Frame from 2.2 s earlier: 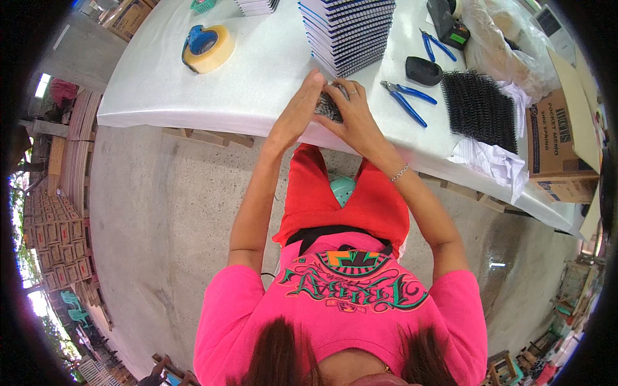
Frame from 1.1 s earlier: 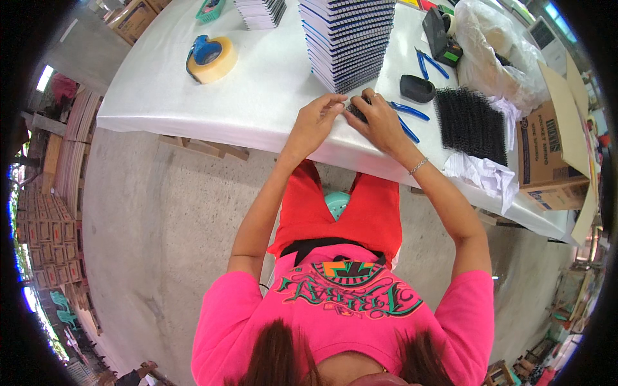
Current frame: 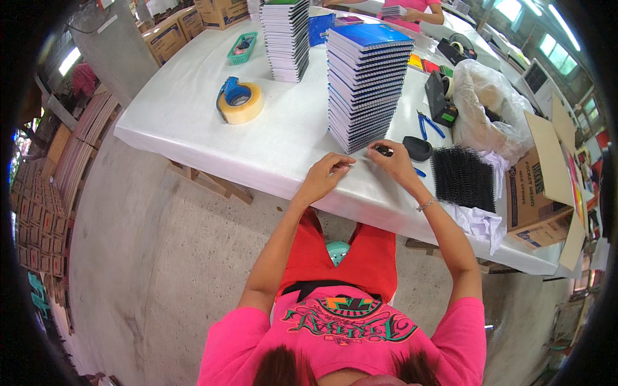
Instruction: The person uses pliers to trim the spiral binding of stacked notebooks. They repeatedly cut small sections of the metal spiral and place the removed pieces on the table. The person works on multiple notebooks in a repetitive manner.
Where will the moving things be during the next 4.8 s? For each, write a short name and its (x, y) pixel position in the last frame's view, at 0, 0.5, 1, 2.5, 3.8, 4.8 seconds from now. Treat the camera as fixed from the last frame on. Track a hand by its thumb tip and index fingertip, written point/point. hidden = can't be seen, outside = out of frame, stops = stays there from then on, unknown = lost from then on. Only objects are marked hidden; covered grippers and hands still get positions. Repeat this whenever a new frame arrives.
bunch of black wire offcuts: (383, 151) (493, 117) (543, 140) (485, 111) hidden hidden
blue-handled cutting pliers: (418, 171) (418, 171) (418, 171) (418, 171) (388, 82) (384, 87)
left hand: (347, 169)/(352, 161) (338, 168)/(344, 158) (335, 168)/(341, 158) (342, 168)/(346, 159) (365, 29)/(363, 27) (360, 31)/(359, 33)
right hand: (371, 153)/(371, 148) (495, 96)/(486, 94) (547, 122)/(540, 121) (487, 113)/(487, 107) (371, 101)/(397, 74) (370, 106)/(393, 80)

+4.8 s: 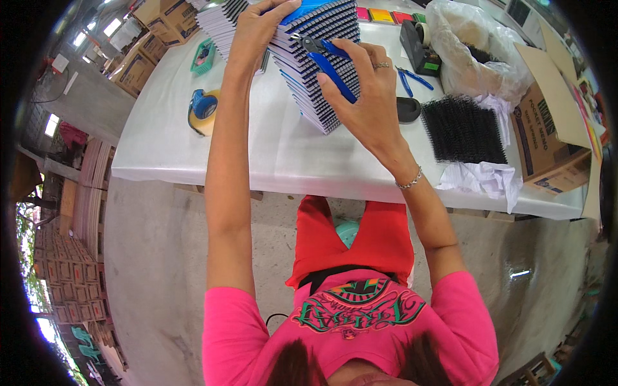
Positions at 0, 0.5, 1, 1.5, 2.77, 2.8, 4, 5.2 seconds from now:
blue-handled cutting pliers: (323, 58) (331, 63) (325, 71) (325, 74) (325, 74) (326, 74) (325, 78) (324, 87)
right hand: (321, 82)/(338, 45) (324, 78)/(332, 56) (317, 85)/(324, 64) (322, 93)/(338, 58) (319, 94)/(338, 61) (320, 94)/(338, 61) (320, 97)/(338, 67) (323, 99)/(333, 79)

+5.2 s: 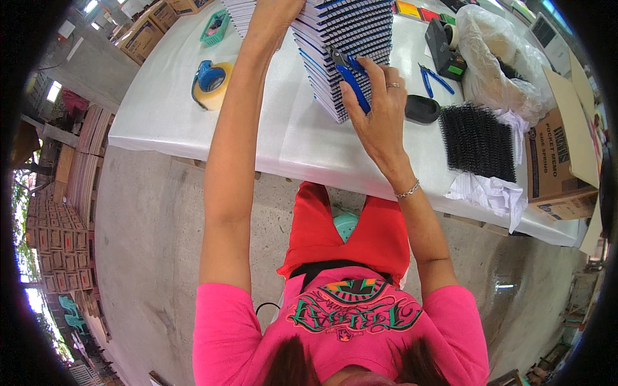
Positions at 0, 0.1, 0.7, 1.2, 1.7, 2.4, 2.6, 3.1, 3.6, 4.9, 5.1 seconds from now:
blue-handled cutting pliers: (348, 73) (340, 80) (345, 78) (351, 86) (344, 86) (342, 96) (343, 87) (348, 90) (342, 100) (350, 101) (343, 97)
right hand: (343, 86)/(356, 66) (352, 77)/(338, 81) (339, 94)/(361, 69) (344, 104)/(365, 77) (346, 92)/(343, 87) (348, 95)/(340, 93) (348, 96)/(344, 93) (339, 107)/(361, 80) (349, 96)/(337, 102) (342, 112)/(355, 95) (343, 110)/(349, 103)

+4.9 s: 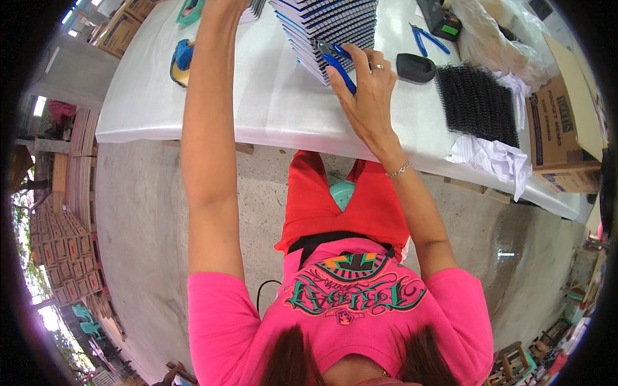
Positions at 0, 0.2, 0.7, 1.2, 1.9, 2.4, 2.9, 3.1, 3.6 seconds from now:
blue-handled cutting pliers: (335, 61) (327, 57) (338, 66) (344, 69) (343, 73) (336, 68) (340, 75) (336, 76) (347, 82)
right hand: (327, 73)/(341, 55) (328, 70)/(335, 63) (329, 77)/(342, 58) (336, 81)/(353, 56) (337, 83)/(352, 61) (340, 77)/(341, 73) (335, 84)/(345, 69) (336, 81)/(340, 79) (336, 86)/(343, 79)

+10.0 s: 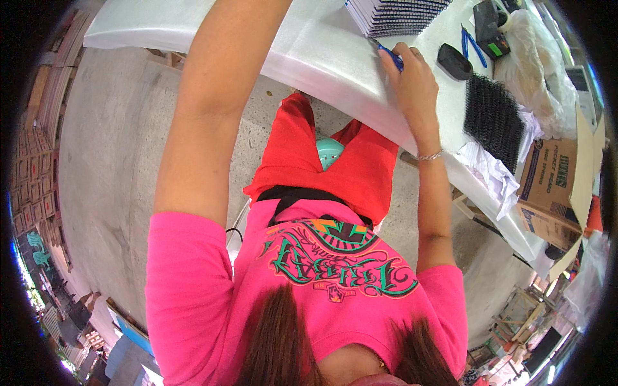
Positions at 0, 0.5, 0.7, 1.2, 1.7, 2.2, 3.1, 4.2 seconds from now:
blue-handled cutting pliers: (391, 56) (433, 67) (443, 74) (443, 74) (443, 74) (443, 74) (449, 86) (514, 62)
tall stack of blue spiral notebooks: (394, 14) (394, 14) (394, 14) outside outside outside outside outside
right hand: (379, 54)/(393, 51) (420, 65)/(439, 63) (453, 43)/(465, 38) outside (437, 2)/(410, 14) (416, 30)/(404, 45) (438, 105)/(452, 77) (514, 80)/(477, 48)

